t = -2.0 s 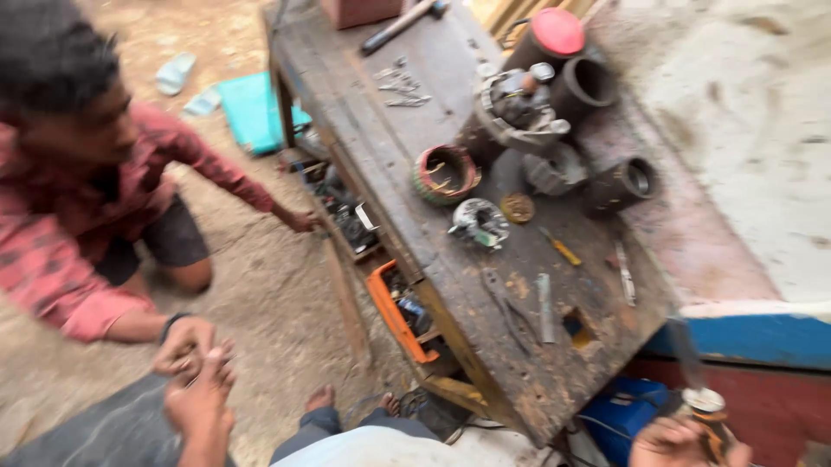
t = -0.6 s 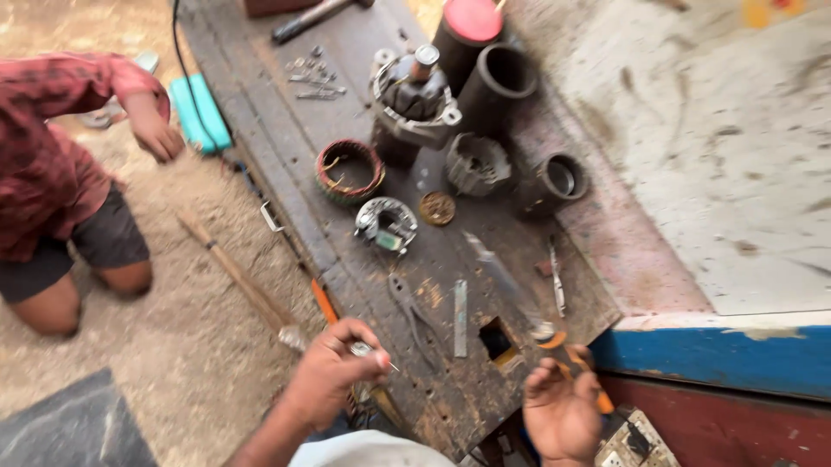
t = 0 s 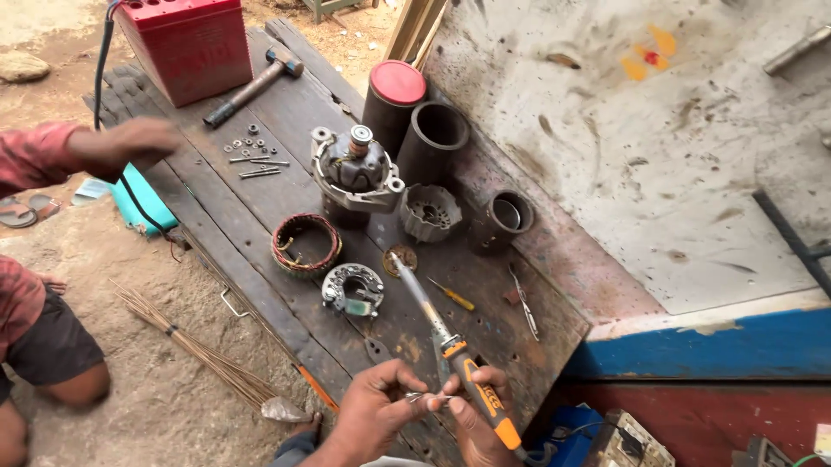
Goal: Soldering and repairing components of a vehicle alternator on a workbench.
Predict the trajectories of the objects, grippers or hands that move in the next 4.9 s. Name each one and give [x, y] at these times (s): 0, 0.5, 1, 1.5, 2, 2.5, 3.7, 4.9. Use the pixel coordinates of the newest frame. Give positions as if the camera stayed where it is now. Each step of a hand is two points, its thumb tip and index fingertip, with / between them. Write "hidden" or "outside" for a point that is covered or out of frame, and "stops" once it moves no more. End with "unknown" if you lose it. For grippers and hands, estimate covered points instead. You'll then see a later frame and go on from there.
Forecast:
orange and grey soldering iron: [451, 345] [457, 331] [456, 309] [428, 313] [467, 324] [471, 360] [481, 371] [459, 371]
thin solder wire: [428, 397] [424, 366] [421, 341] [404, 353] [313, 318] [361, 326] hidden [385, 322]
horseshoe-shaped rectifier plate with green regulator: [352, 291] [352, 291] [352, 291] [352, 291] [352, 291] [352, 291] [391, 283] [387, 277]
left hand: [432, 400]/[417, 394] [411, 361]/[410, 352] [407, 336]/[409, 331] [388, 358]/[391, 352] [304, 327]/[307, 323] [350, 335]/[350, 338] [380, 275]/[376, 277] [381, 333]/[381, 335]
right hand: [456, 403]/[476, 376] [450, 377]/[466, 361] [449, 355]/[468, 338] [427, 356]/[438, 337] [499, 352]/[491, 321] [503, 371]/[490, 361] [512, 381]/[494, 377] [483, 386]/[473, 376]

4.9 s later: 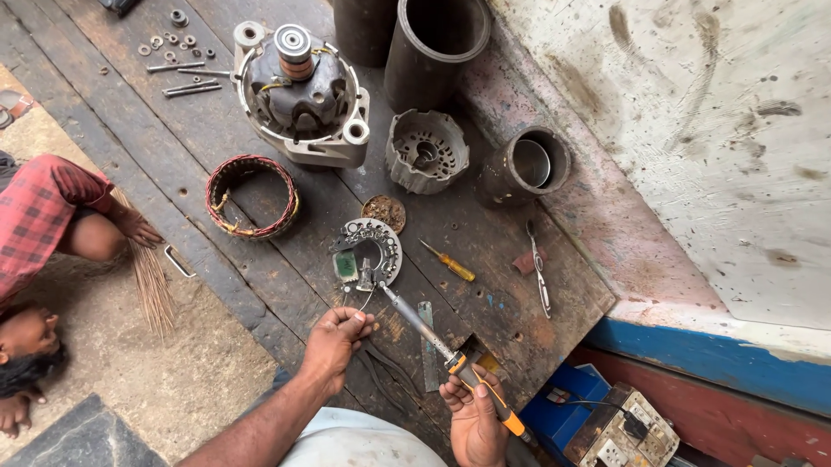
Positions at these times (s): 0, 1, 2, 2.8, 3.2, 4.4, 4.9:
thin solder wire: [367, 300] [369, 297] [370, 291] [376, 284] [373, 291] [376, 283] [378, 282]
left hand: [361, 314]/[362, 316] [365, 310]/[366, 311] [367, 302]/[368, 302] [375, 293]/[377, 293] [373, 304]/[373, 299] [375, 295]/[379, 293] [377, 294]/[381, 293]
right hand: [483, 386]/[473, 367] [476, 377]/[469, 359] [473, 381]/[468, 361] [471, 379]/[468, 358] [469, 382]/[467, 359] stops

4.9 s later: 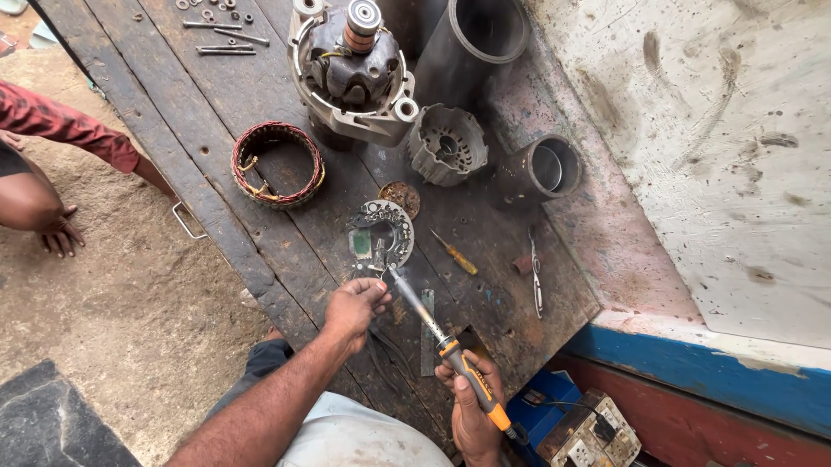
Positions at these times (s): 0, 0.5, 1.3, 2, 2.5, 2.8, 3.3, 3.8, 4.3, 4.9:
orange and grey soldering iron: [448, 346] [450, 346] [449, 346] [441, 342] [432, 349] [437, 346] [443, 346] [434, 348] [429, 347] [427, 346]
thin solder wire: [383, 274] [384, 271] [350, 269] [357, 259] [356, 262] [323, 266] hidden hidden hidden hidden
left hand: [381, 285]/[384, 285] [381, 283]/[386, 281] [355, 278]/[342, 262] [351, 256]/[352, 268] [350, 259]/[353, 265] [334, 262]/[336, 262] [353, 292]/[352, 285] [348, 292]/[347, 288] [349, 292]/[347, 290] [347, 286]/[348, 280]
right hand: [462, 377]/[465, 355] [465, 376]/[466, 353] [464, 376]/[464, 353] [453, 375]/[459, 350] [439, 386]/[451, 359] [444, 383]/[455, 356] [454, 381]/[464, 355] [445, 384]/[454, 358] [435, 381]/[445, 356] [433, 381]/[443, 355]

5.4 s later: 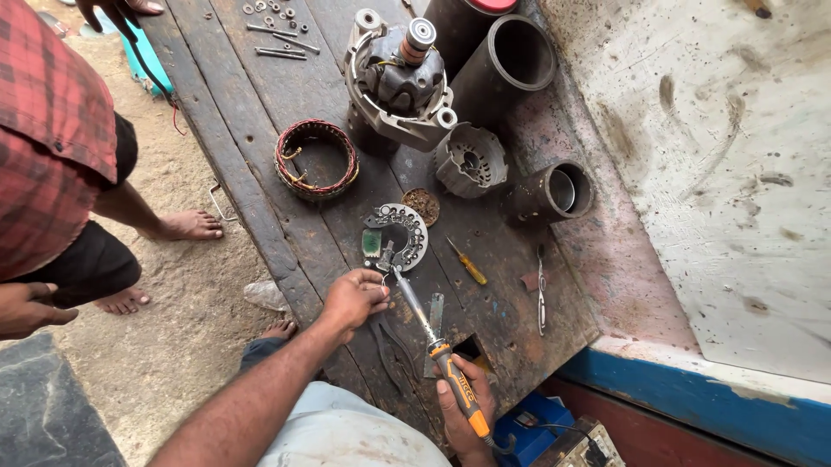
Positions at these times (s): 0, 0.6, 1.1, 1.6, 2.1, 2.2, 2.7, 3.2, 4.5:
left hand: [384, 290]/[384, 282] [386, 285]/[387, 284] [388, 284]/[388, 282] [390, 286]/[387, 282] [391, 284]/[387, 281] [391, 284]/[387, 281] [388, 288]/[385, 284] [380, 278]/[379, 273] [385, 273]/[386, 267]

